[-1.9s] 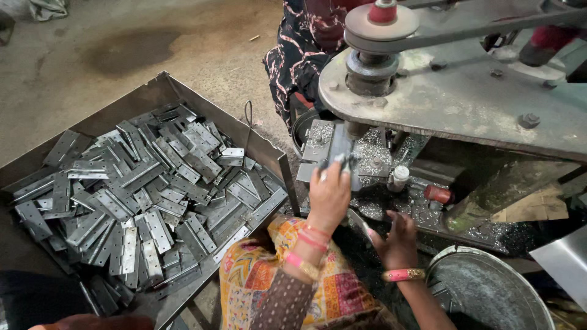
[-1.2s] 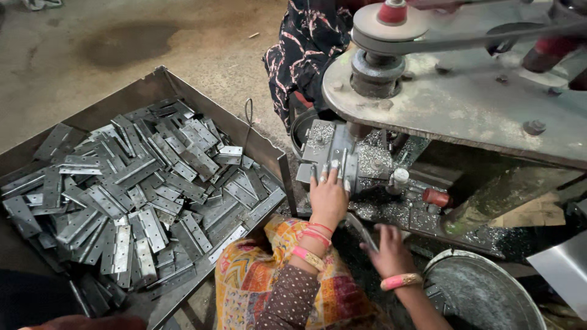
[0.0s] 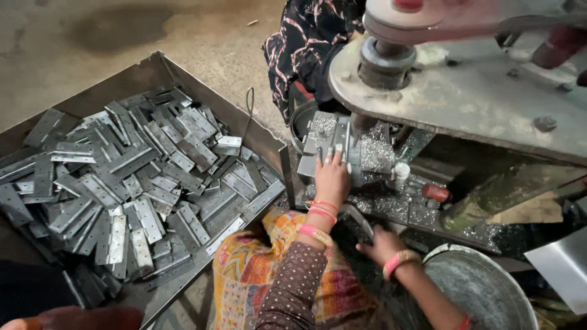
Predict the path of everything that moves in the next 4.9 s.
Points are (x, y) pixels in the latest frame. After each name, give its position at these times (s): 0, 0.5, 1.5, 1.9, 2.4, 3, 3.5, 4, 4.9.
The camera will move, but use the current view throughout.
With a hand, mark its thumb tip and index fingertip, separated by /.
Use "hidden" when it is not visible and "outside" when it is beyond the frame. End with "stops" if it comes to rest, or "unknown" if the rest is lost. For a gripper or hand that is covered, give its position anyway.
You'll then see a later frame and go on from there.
steel hinge: hidden hidden (187, 226) (237, 188) (339, 170) (333, 144) (334, 138) (343, 146) (343, 146)
bent metal lever handle: (361, 223) (360, 222) (381, 219) (380, 231) (361, 227) (361, 238) (363, 223) (364, 226) (361, 237)
left hand: (345, 172)/(344, 169) (343, 169)/(342, 168) (196, 227)/(185, 225) (235, 200)/(224, 184) (353, 196)/(344, 186) (333, 177)/(329, 167) (329, 146)/(325, 137) (348, 173)/(342, 168) (341, 179)/(338, 174)
right hand: (357, 248)/(373, 237) (359, 248)/(377, 237) (384, 247)/(400, 240) (374, 248)/(392, 245) (357, 249)/(374, 236) (358, 257)/(373, 248) (362, 248)/(379, 238) (361, 248)/(380, 237) (360, 259)/(373, 249)

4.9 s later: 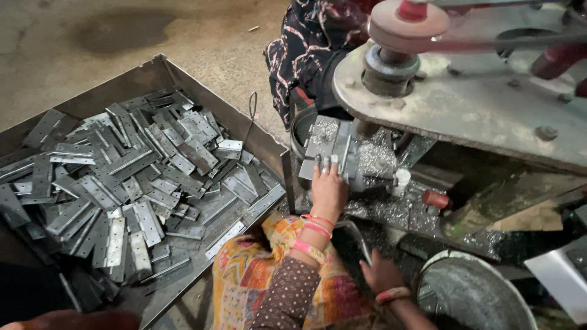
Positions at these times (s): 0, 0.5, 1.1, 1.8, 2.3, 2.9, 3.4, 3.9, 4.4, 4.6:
steel hinge: (344, 150) (346, 148) (345, 141) (360, 195) (340, 152) (344, 163) (344, 159) (345, 153) (346, 148) (346, 147)
bent metal lever handle: (360, 241) (360, 242) (359, 245) (364, 229) (361, 230) (358, 223) (360, 236) (360, 242) (360, 240) (361, 231)
left hand: (341, 183)/(338, 179) (347, 172)/(344, 171) (340, 166)/(340, 167) (346, 209)/(346, 194) (338, 181)/(336, 176) (351, 192)/(341, 181) (345, 184)/(337, 179) (343, 182)/(338, 178) (347, 182)/(345, 180) (345, 179)/(344, 176)
right hand: (359, 263)/(372, 254) (359, 258)/(372, 253) (357, 259)/(371, 255) (371, 223)/(390, 212) (371, 227)/(389, 217) (365, 234)/(380, 225) (354, 257)/(370, 243) (354, 261)/(369, 253) (356, 260)/(371, 247) (355, 256)/(373, 241)

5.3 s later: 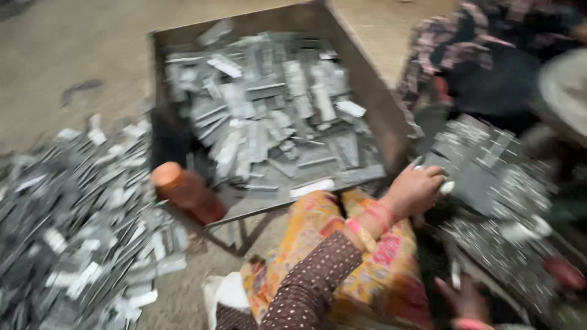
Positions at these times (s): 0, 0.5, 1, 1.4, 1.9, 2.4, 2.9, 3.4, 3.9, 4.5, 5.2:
steel hinge: (240, 162) (237, 162) (311, 156) (448, 171) (468, 173) (469, 169) (475, 165) (480, 161) (477, 157) (484, 213) (475, 170)
bent metal lever handle: (453, 261) (458, 261) (463, 262) (439, 249) (429, 258) (440, 248) (439, 248) (435, 254) (429, 259) (443, 252) (440, 243)
left hand: (431, 191)/(436, 185) (247, 166)/(238, 158) (307, 160)/(299, 144) (446, 191)/(443, 172) (456, 192)/(451, 182) (451, 190)/(449, 184) (451, 192)/(448, 188) (451, 191)/(450, 187) (454, 180)/(451, 181) (456, 220)/(458, 211) (451, 209)/(444, 192)
right hand: (434, 274)/(458, 267) (443, 254)/(467, 253) (446, 268)/(462, 261) (427, 267)/(448, 270) (419, 272)/(437, 273) (425, 267)/(446, 266) (422, 267)/(446, 268) (418, 270)/(441, 272) (414, 273)/(434, 275) (452, 255)/(481, 257) (443, 254)/(465, 255)

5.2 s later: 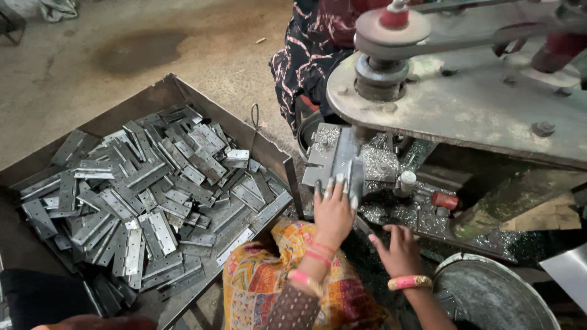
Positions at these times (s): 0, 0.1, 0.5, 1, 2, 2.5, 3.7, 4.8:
steel hinge: (346, 163) (347, 172) (345, 169) (344, 159) (346, 147) (349, 140) stops
steel hinge: hidden hidden hidden hidden hidden hidden (172, 232) (346, 171)
bent metal lever handle: (365, 228) (368, 231) (368, 245) (368, 245) (370, 238) (390, 241) hidden (371, 236)
left hand: (353, 199)/(343, 188) (353, 193)/(345, 186) (347, 193)/(341, 186) (348, 184)/(343, 181) (348, 169)/(347, 169) (346, 187)/(345, 181) (185, 241)/(169, 240) (356, 194)/(349, 189)
right hand: (371, 237)/(387, 227) (368, 242)/(383, 233) (364, 266)/(379, 253) (365, 264)/(379, 259) (368, 258)/(383, 250) (379, 259)/(395, 246) unknown

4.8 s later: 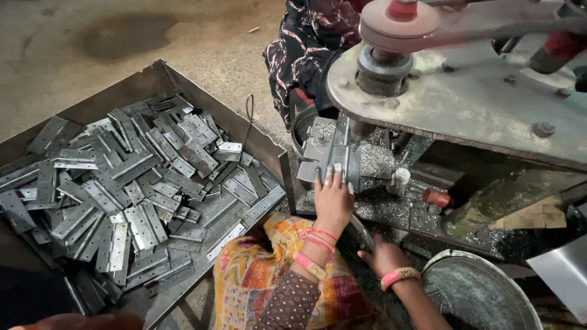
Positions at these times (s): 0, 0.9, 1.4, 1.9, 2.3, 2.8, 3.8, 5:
steel hinge: (341, 167) (341, 154) (344, 148) (343, 143) (345, 149) (340, 182) (341, 163) (344, 149)
left hand: (350, 190)/(344, 186) (343, 181)/(338, 179) (349, 175)/(346, 173) (342, 165)/(341, 165) (344, 176)/(341, 175) (349, 195)/(349, 188) (342, 193)/(334, 186) (347, 180)/(345, 178)
right hand: (359, 252)/(375, 241) (360, 264)/(374, 252) (360, 261)/(374, 253) (360, 256)/(374, 250) (361, 242)/(379, 233) (373, 224)/(395, 212) (358, 259)/(371, 251) (357, 261)/(371, 251)

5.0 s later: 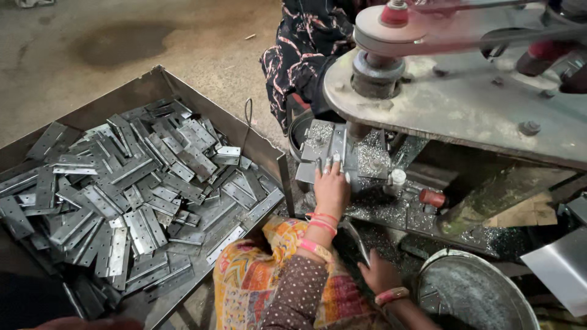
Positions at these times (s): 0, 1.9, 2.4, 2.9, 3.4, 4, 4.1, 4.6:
steel hinge: (341, 150) (340, 135) stops
steel hinge: (117, 251) (130, 255) (249, 177) (348, 181) (326, 176) (333, 167) (335, 165) (336, 164)
bent metal lever handle: (359, 243) (397, 228) (365, 230) (361, 233) (360, 224) (362, 225) (361, 239) (362, 229)
left hand: (344, 182)/(342, 180) (154, 255)/(149, 256) (253, 195)/(252, 193) (347, 210)/(340, 195) (342, 193)/(333, 182) (345, 189)/(341, 186) (341, 193)/(339, 190) (341, 193)/(337, 191)
right hand: (356, 261)/(369, 252) (383, 239)/(398, 230) (365, 251)/(381, 245) (359, 255)/(372, 243) (359, 249)/(379, 239) (360, 250)/(379, 242) (358, 258)/(372, 252) (356, 253)/(374, 242)

